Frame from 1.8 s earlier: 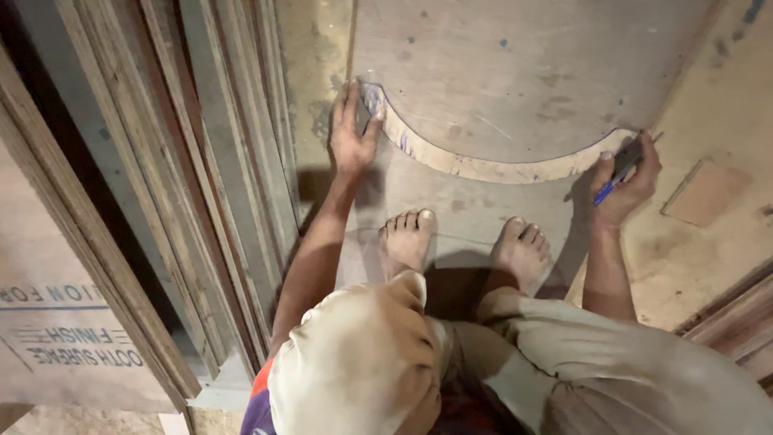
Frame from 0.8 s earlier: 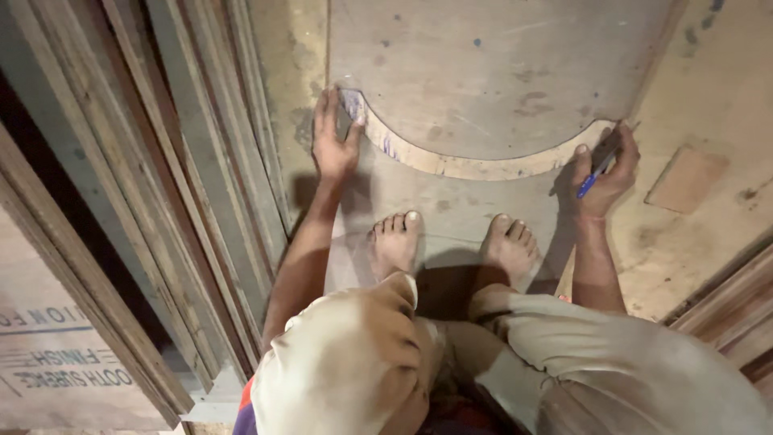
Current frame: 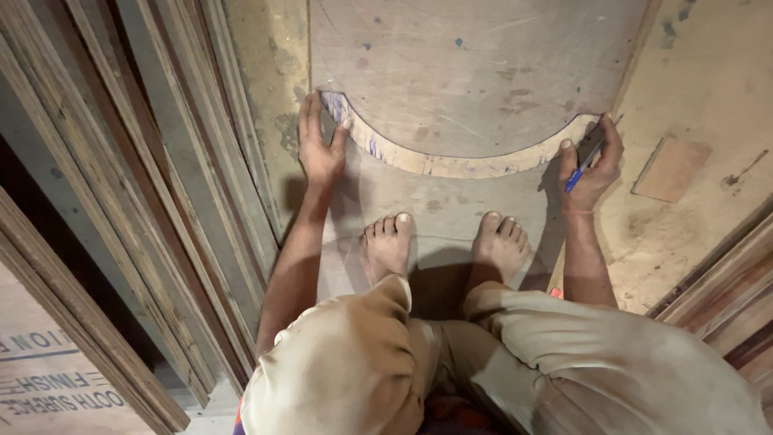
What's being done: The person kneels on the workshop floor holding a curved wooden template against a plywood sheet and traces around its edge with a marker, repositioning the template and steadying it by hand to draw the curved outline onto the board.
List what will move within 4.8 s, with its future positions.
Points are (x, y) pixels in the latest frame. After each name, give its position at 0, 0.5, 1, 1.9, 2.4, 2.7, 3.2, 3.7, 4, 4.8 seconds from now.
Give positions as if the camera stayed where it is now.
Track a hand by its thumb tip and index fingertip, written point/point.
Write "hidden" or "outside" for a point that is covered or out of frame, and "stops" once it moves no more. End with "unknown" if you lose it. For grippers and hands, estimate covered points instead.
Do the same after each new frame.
curved wooden template: (457, 168) (433, 167) (432, 168) (451, 168) (457, 169) (456, 168) (462, 174) (459, 180) (466, 175) (440, 169)
pen with blue cap: (587, 162) (583, 167) (585, 167) (583, 164) (580, 165) (459, 122) (356, 75) (382, 100) (386, 124) (557, 141)
left hand: (345, 124)/(314, 93) (347, 127)/(315, 97) (346, 125)/(315, 93) (445, 204)/(443, 168) (464, 219)/(471, 172) (462, 194)/(478, 164) (469, 208)/(477, 172) (467, 210)/(479, 176) (470, 213)/(471, 207) (443, 202)/(470, 167)
right hand: (569, 141)/(608, 119) (567, 147)/(608, 123) (565, 146)/(606, 122) (558, 145)/(607, 120) (559, 144)/(602, 122) (428, 115)/(423, 105) (332, 90)/(327, 85) (355, 102)/(353, 96) (376, 124)/(366, 118) (555, 151)/(550, 145)

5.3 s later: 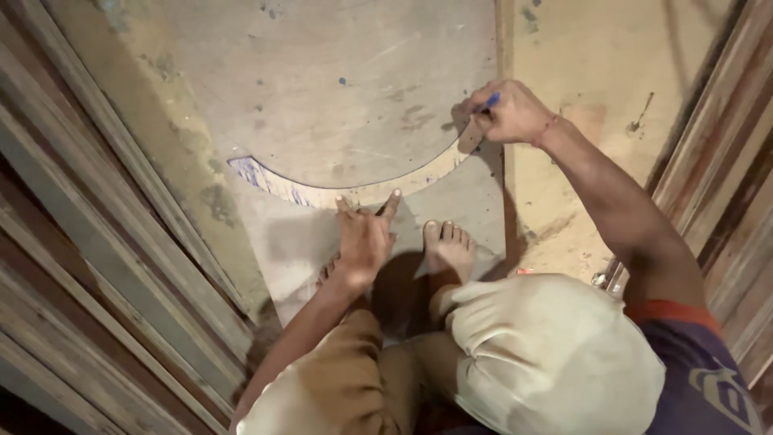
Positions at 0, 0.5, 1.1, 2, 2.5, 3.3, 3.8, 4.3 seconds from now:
curved wooden template: (360, 196) (360, 196) (358, 197) (378, 197) (386, 190) (425, 178) stops
pen with blue cap: (486, 105) (506, 89) (531, 94) (502, 173) (411, 242) (365, 252) (268, 211) hidden
left hand: (393, 237)/(395, 193) (394, 234)/(395, 190) (388, 238)/(393, 194) (383, 189)/(402, 191) (392, 186)/(402, 188) (413, 173)/(396, 162) (425, 180)/(405, 171) (426, 179)/(410, 172)
right hand: (483, 117)/(470, 111) (485, 105)/(481, 99) (504, 106)/(502, 101) (486, 152)/(487, 147) (401, 226)/(393, 209) (350, 226)/(334, 210) (260, 191)/(239, 176) (300, 215)/(286, 198)

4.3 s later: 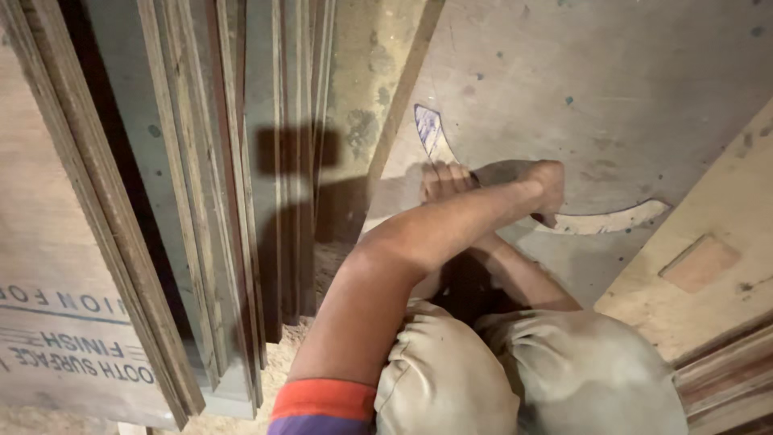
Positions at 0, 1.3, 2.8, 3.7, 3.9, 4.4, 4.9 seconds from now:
curved wooden template: (541, 222) (511, 211) (479, 238) (499, 240) (497, 239) (482, 235) (485, 236)
pen with blue cap: hidden (524, 249) (610, 276) stops
left hand: (545, 223)/(532, 207) (488, 338)/(491, 332) (405, 173)/(383, 137) stops
right hand: (429, 190)/(429, 168) (517, 239)/(526, 218) (608, 255)/(641, 244) (598, 247)/(645, 239) (600, 247)/(647, 238) (592, 252)/(647, 247) (585, 251)/(642, 244)

